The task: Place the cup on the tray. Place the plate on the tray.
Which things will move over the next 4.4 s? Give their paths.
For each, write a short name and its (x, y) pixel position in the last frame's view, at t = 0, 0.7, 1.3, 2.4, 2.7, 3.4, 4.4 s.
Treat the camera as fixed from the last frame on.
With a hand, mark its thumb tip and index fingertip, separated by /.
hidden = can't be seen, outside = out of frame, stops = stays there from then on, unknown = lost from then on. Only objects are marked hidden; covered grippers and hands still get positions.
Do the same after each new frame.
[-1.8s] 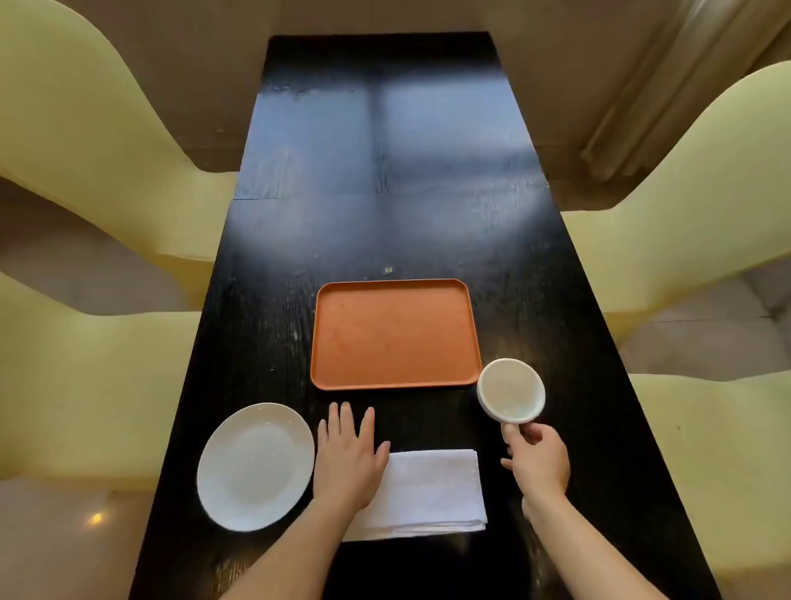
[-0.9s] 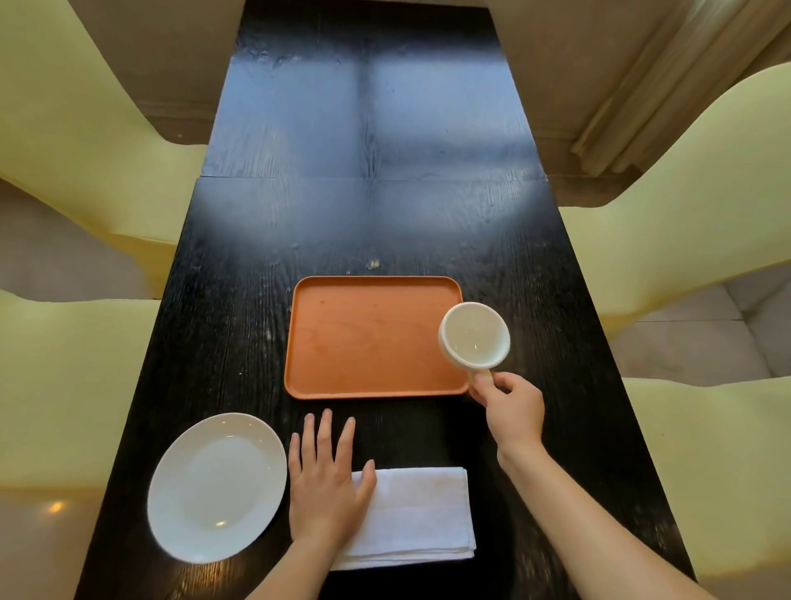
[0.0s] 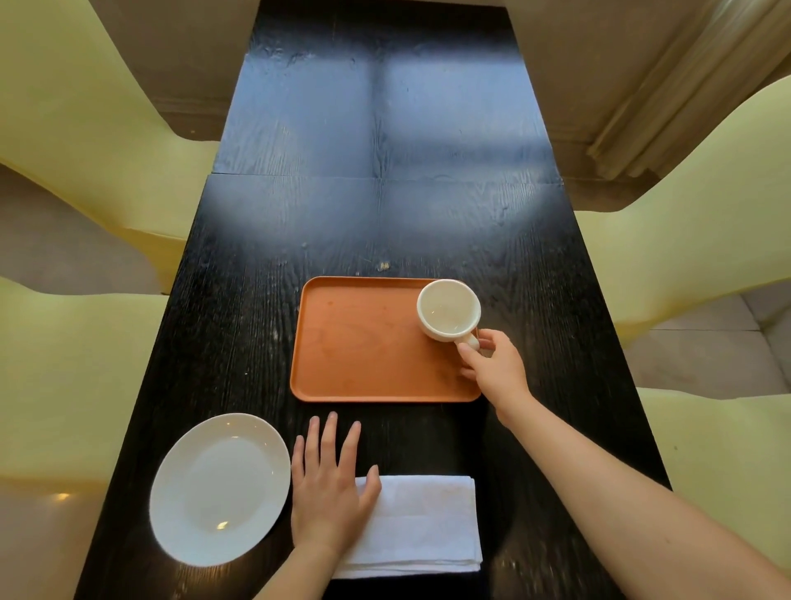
round white plate: (220, 489) (220, 489) (226, 486) (321, 376) (344, 330) (347, 319) (354, 319)
left hand: (371, 474)/(355, 432) (292, 519)/(294, 496) (201, 544)/(186, 546) (255, 422)/(259, 416) (248, 400)/(232, 368) (255, 394)/(234, 364) (312, 466)/(296, 443)
right hand: (463, 343)/(474, 332) (429, 466)/(426, 445) (388, 477)/(383, 464) (371, 388)/(361, 393) (383, 349)/(379, 349) (383, 344)/(376, 349) (450, 467)/(449, 443)

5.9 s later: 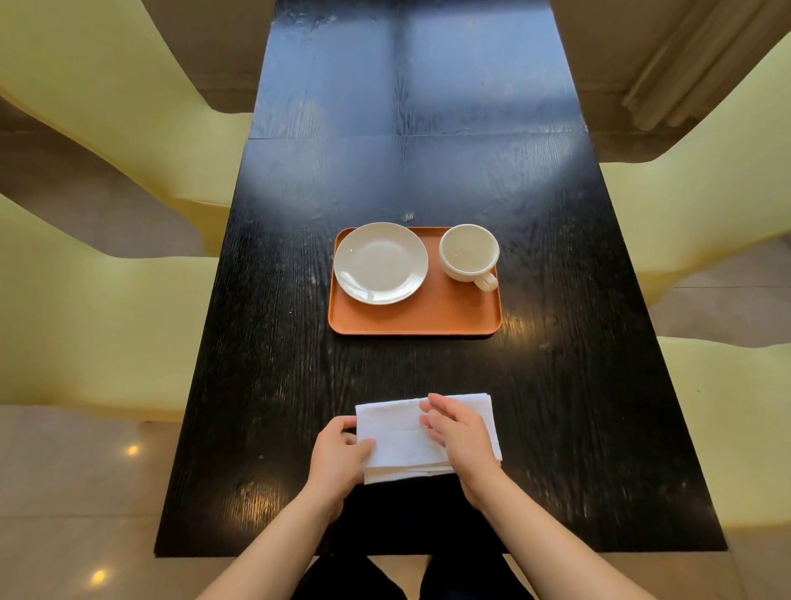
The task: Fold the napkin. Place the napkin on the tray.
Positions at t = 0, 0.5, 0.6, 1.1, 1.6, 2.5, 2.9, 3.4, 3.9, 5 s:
white cloth napkin: (423, 438) (450, 433) (460, 432) (456, 422) (455, 419) (460, 429) (456, 433) (454, 428) (458, 428) (454, 315)
left hand: (370, 439)/(362, 421) (427, 421)/(423, 402) (442, 418)/(437, 397) (486, 422)/(489, 416) (500, 422)/(505, 432) (476, 452)/(465, 401) (432, 435)/(413, 392) (394, 392)/(373, 358) stops
right hand: (429, 410)/(427, 397) (483, 412)/(474, 401) (507, 415)/(495, 400) (504, 418)/(484, 404) (500, 410)/(487, 401) (484, 424)/(487, 418) (490, 424)/(491, 430) (482, 415)/(486, 421) (482, 415)/(481, 409) (497, 291)/(501, 285)

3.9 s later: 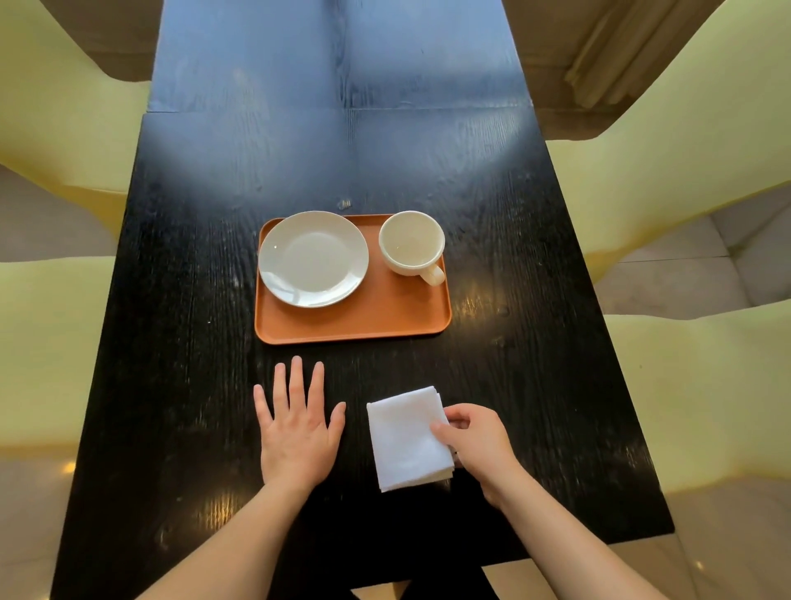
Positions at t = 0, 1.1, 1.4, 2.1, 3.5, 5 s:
white cup with handle: (412, 244) (412, 244) (411, 243) (419, 227) stops
white cloth napkin: (409, 438) (400, 314) (400, 314) (400, 314) (398, 309) (408, 294)
right hand: (434, 423)/(432, 417) (445, 286)/(449, 278) (428, 267)/(429, 284) (423, 252)/(425, 266) (392, 350)/(409, 318) (438, 327)/(441, 309)

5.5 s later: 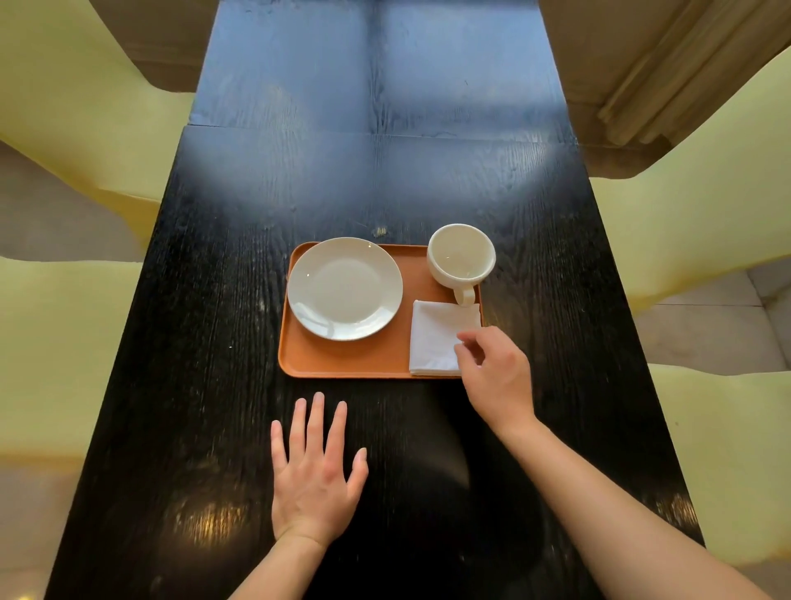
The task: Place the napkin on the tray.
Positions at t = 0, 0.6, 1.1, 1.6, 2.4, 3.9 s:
left hand: (358, 455)/(336, 411) (359, 454)/(337, 411) (359, 455)/(338, 412) (359, 455)/(338, 412) (359, 455)/(338, 412) (338, 422)/(327, 378)
right hand: (459, 347)/(460, 335) (398, 291)/(404, 298) (401, 305)/(401, 296) (400, 320)/(397, 308) (395, 324)/(394, 314) (393, 306)/(405, 301)

